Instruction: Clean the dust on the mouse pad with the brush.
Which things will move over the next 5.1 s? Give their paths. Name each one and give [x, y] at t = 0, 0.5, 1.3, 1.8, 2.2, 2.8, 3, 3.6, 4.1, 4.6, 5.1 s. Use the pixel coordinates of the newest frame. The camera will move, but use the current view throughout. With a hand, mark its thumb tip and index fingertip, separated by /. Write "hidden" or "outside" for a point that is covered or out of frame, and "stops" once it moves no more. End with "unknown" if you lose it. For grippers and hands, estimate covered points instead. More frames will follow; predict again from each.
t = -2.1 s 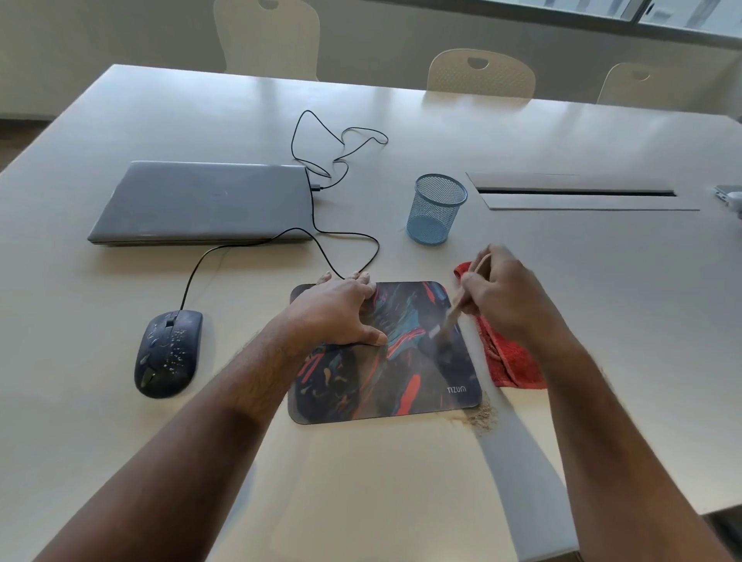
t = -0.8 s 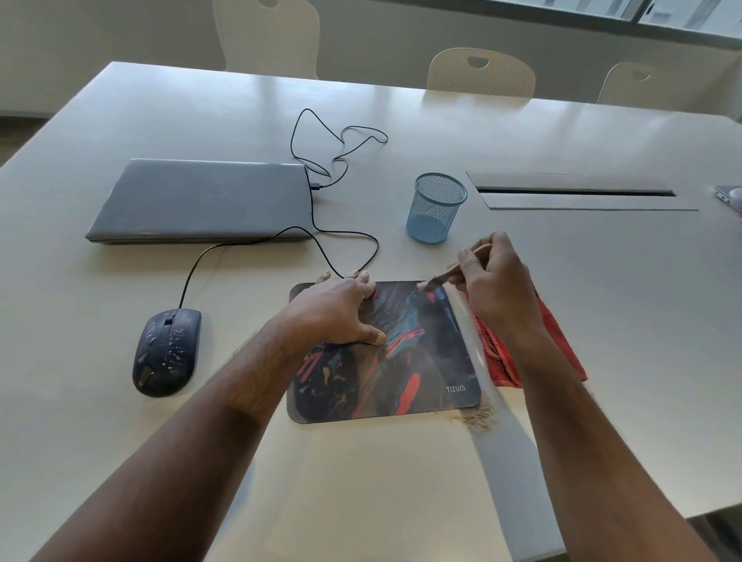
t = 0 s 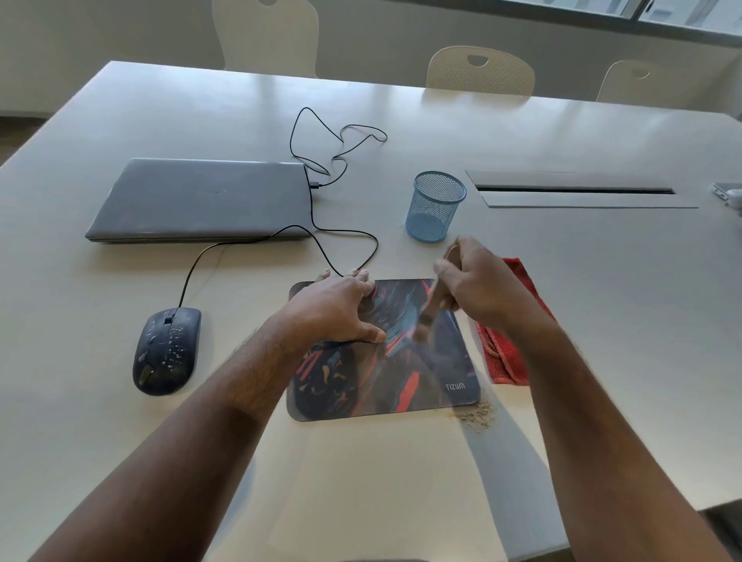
small wooden-handled brush: [438, 292] [426, 265] [410, 299] [410, 300] [421, 299] [446, 291] [455, 310] [459, 294] [479, 346] [467, 349] [461, 320]
left hand: [386, 335]/[373, 282] [386, 337]/[372, 287] [385, 330]/[374, 279] [364, 298]/[376, 275] [382, 320]/[374, 274] stops
right hand: [441, 253]/[448, 261] [438, 249]/[439, 252] [412, 261]/[418, 268] [416, 267]/[421, 272] [434, 270]/[438, 276] [447, 282]/[454, 282] [457, 276]/[463, 279] [464, 281]/[473, 280] [476, 319]/[482, 321] [471, 314]/[480, 319] [469, 305]/[475, 311]

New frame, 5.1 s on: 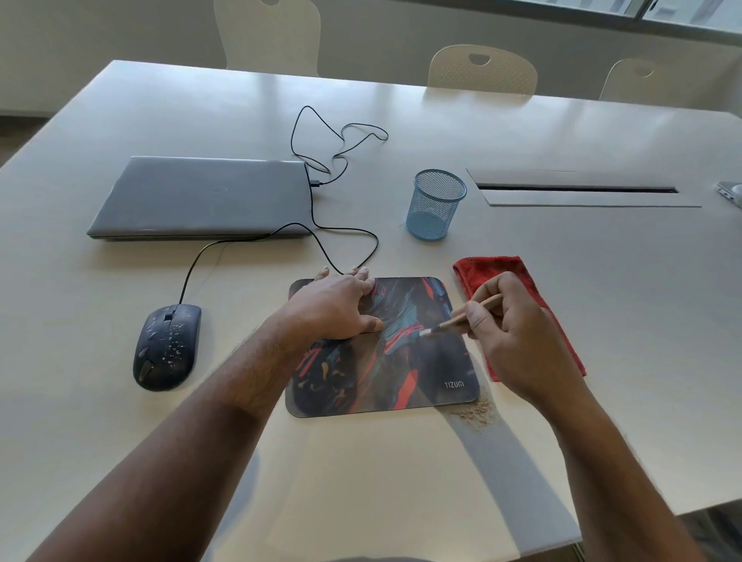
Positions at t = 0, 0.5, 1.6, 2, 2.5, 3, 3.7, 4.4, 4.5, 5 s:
small wooden-handled brush: [460, 316] [448, 342] [417, 346] [451, 360] [472, 364] [500, 356] [495, 363] [506, 358] [504, 349] [471, 354]
right hand: [468, 301]/[475, 308] [451, 324]/[454, 329] [416, 329]/[421, 330] [458, 349]/[448, 338] [484, 349]/[475, 340] [503, 329]/[504, 332] [495, 334]/[499, 341] [510, 335]/[515, 340] [508, 334]/[515, 338] [483, 333]/[488, 339]

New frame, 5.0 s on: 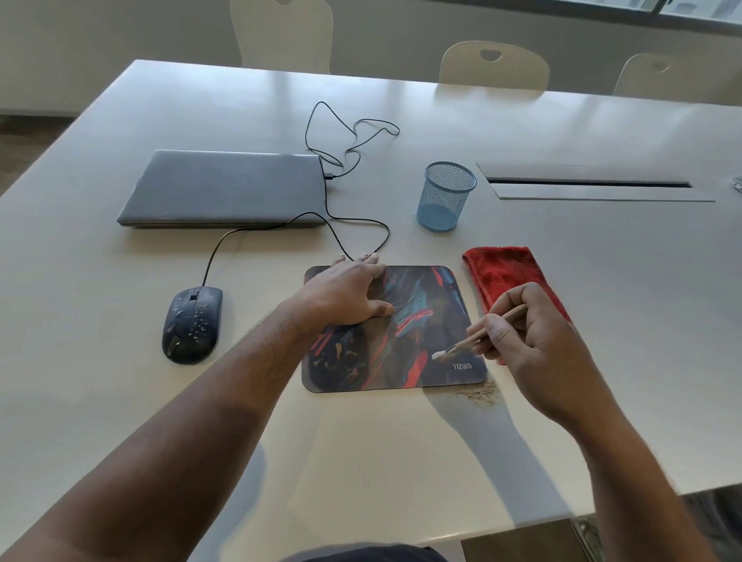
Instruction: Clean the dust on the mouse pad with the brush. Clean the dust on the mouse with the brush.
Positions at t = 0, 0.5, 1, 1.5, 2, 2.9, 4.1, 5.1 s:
small wooden-handled brush: [479, 334] [382, 303] [271, 263] [218, 265] [218, 266] [205, 298] [233, 313] [236, 345]
left hand: [393, 307]/[383, 271] [326, 288]/[315, 245] [205, 326]/[171, 257] [196, 371]/[167, 279] [198, 367]/[166, 281] [197, 367]/[170, 282] stops
right hand: [491, 314]/[496, 319] [394, 283]/[398, 284] [295, 246]/[297, 247] [238, 252]/[238, 255] [248, 250]/[244, 251] [243, 287]/[238, 285] [271, 292]/[271, 291] [273, 331]/[269, 329]

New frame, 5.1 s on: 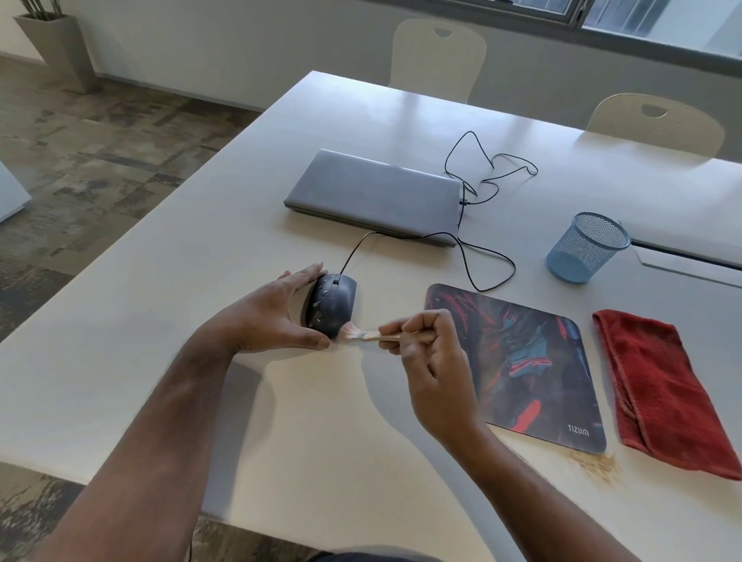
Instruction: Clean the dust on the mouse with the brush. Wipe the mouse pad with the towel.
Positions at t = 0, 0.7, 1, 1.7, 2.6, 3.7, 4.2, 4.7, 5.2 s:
small wooden-handled brush: [388, 336] [421, 335] [456, 319] [649, 225] [599, 236] [594, 247] stops
red towel: [660, 392] [660, 392] [660, 392] [660, 392] [660, 392] [681, 390] [613, 362] [507, 357] [502, 344]
left hand: [327, 344]/[319, 264] [343, 312]/[330, 249] [405, 269]/[398, 219] [551, 265]/[574, 223] [552, 265]/[591, 226] [512, 297]/[527, 259] [432, 300]/[445, 265] [425, 310]/[428, 270] [424, 312]/[429, 269]
right hand: [409, 332]/[409, 330] [448, 325]/[443, 328] [487, 312]/[483, 312] [666, 232]/[661, 227] [609, 249]/[596, 238] [619, 348]/[647, 342] [599, 325]/[609, 317] [466, 321]/[461, 299] [467, 315]/[459, 291]

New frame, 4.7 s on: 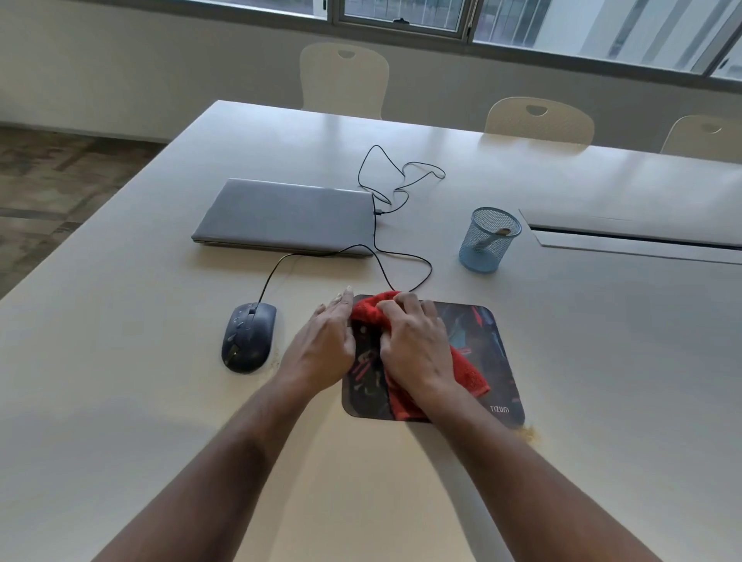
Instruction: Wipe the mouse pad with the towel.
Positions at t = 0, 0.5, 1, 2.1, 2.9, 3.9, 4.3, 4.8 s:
red towel: [419, 356] [413, 343] [410, 351] [405, 346] [420, 353] [404, 338] [420, 343] [424, 366]
right hand: [388, 327]/[381, 307] [389, 321]/[380, 299] [391, 331]/[370, 313] [379, 331]/[358, 311] [401, 328]/[377, 306] [376, 322]/[355, 304] [398, 321]/[379, 300] [404, 342]/[382, 322]

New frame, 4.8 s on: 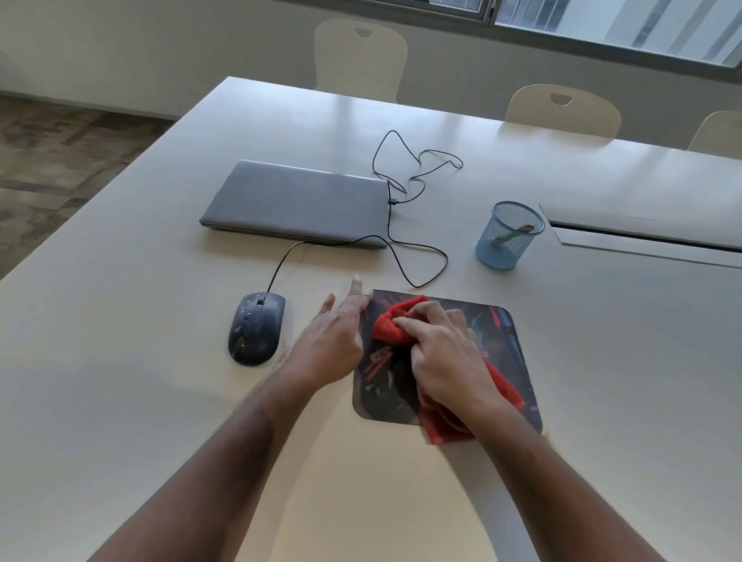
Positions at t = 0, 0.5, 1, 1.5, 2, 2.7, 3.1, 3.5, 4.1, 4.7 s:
red towel: [443, 371] [434, 404] [430, 411] [432, 403] [437, 414] [442, 436] [470, 450] [444, 464] [443, 440] [435, 365]
left hand: [354, 321]/[363, 279] [355, 315]/[364, 279] [365, 315]/[366, 279] [370, 320]/[369, 281] [370, 320]/[369, 282] [370, 319]/[368, 280] [368, 319]/[368, 280] [370, 319]/[370, 280] [369, 318]/[372, 280] [367, 322]/[380, 295]
right hand: [417, 340]/[394, 318] [403, 367]/[376, 346] [391, 379]/[363, 361] [397, 369]/[370, 351] [403, 373]/[374, 356] [402, 395]/[370, 377] [428, 393]/[396, 383] [403, 410]/[372, 401] [403, 388]/[377, 387] [398, 336]/[402, 323]

